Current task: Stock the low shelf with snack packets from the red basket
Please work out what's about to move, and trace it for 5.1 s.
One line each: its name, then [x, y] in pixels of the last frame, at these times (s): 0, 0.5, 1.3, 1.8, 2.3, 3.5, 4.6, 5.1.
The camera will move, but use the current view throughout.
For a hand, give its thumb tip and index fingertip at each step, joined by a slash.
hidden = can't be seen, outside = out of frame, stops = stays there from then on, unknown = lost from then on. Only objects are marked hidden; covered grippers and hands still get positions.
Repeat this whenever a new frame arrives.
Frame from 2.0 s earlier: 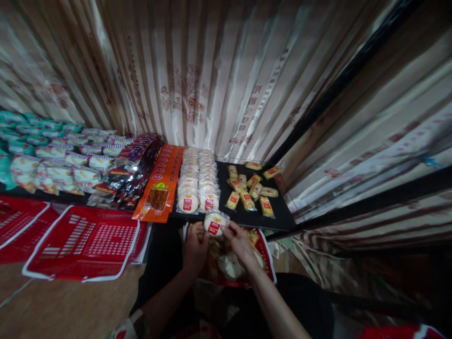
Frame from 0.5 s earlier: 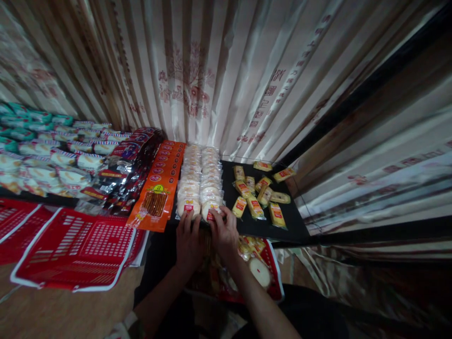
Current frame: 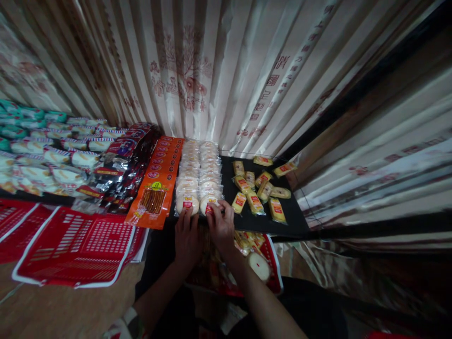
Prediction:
round white rice cracker packet with red label: [235, 275] [235, 275] [245, 274] [244, 279] [203, 231] [189, 206] stops
left hand: [198, 228]/[199, 216] [214, 259]/[223, 251] [234, 293]/[242, 271] [232, 268]/[233, 263] [194, 234]/[192, 229] [187, 215]/[183, 200] [199, 246]/[204, 233] [225, 291]/[233, 272]
right hand: [212, 213]/[209, 204] [246, 253]/[244, 243] [255, 276]/[253, 266] [262, 272]/[250, 277] [210, 235]/[210, 235] [206, 211]/[208, 197] [237, 257]/[235, 242] unknown

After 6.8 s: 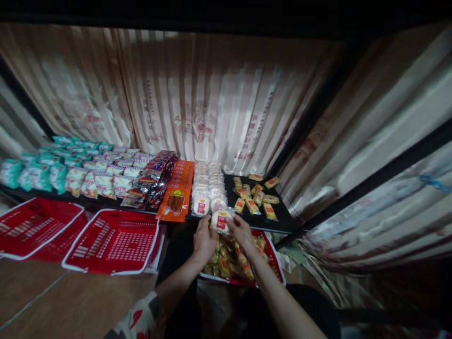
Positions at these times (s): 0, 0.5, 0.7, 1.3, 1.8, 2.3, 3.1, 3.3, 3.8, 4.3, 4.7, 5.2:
round white rice cracker packet with red label: [222, 220] [217, 210] [218, 209] [219, 208] hidden hidden hidden [217, 205] [217, 206] [218, 204] [218, 204] hidden
left hand: [212, 231]/[212, 218] [208, 217]/[210, 205] [211, 215]/[210, 203] [215, 213]/[214, 202] [211, 215]/[208, 201] [209, 209]/[207, 197] [213, 213]/[213, 201] [212, 213]/[208, 202] [210, 211]/[203, 199] [202, 200]/[200, 191] [192, 168]/[194, 167] [196, 161]/[199, 161]
right hand: [226, 218]/[225, 217] [223, 207]/[223, 206] [224, 206]/[225, 206] [225, 203]/[228, 197] [215, 198]/[213, 191] [214, 198]/[213, 190] [219, 198]/[219, 188] [223, 204]/[227, 195] [222, 207]/[225, 197] [224, 198]/[226, 189] [219, 171]/[215, 169] [211, 160]/[209, 161]

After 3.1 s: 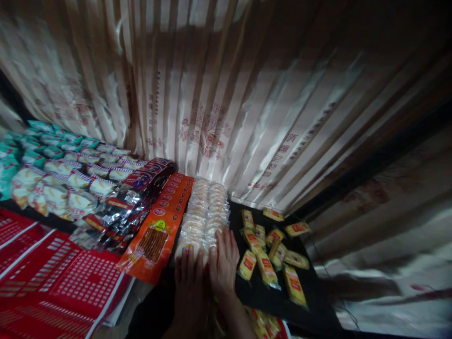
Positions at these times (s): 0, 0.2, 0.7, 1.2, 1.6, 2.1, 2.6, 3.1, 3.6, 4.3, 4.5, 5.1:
left hand: [204, 276]/[206, 256] [202, 272]/[199, 254] [199, 270]/[191, 252] [190, 251]/[190, 235] [186, 189]/[191, 187] [195, 176]/[199, 177] [198, 177]/[199, 177] [199, 179]/[200, 180] [200, 177]/[202, 178] [200, 183]/[200, 183] [199, 182]/[201, 182] [199, 187]/[198, 189]
right hand: [217, 250]/[220, 232] [221, 263]/[231, 246] [219, 267]/[227, 248] [226, 255]/[230, 237] [224, 201]/[219, 196] [215, 179]/[212, 179] [213, 178]/[210, 180] [214, 179]/[211, 180] [211, 181]/[210, 182] stops

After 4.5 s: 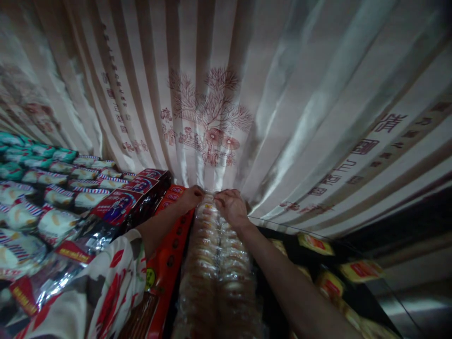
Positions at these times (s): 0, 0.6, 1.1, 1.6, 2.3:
left hand: [201, 199]/[203, 199] [201, 208]/[200, 209] [198, 203]/[201, 204] [197, 204]/[196, 206] [197, 208]/[198, 211]
right hand: [216, 200]/[214, 200] [217, 201]/[215, 203] [218, 209]/[217, 210] [218, 207]/[218, 208] [215, 214]/[216, 214]

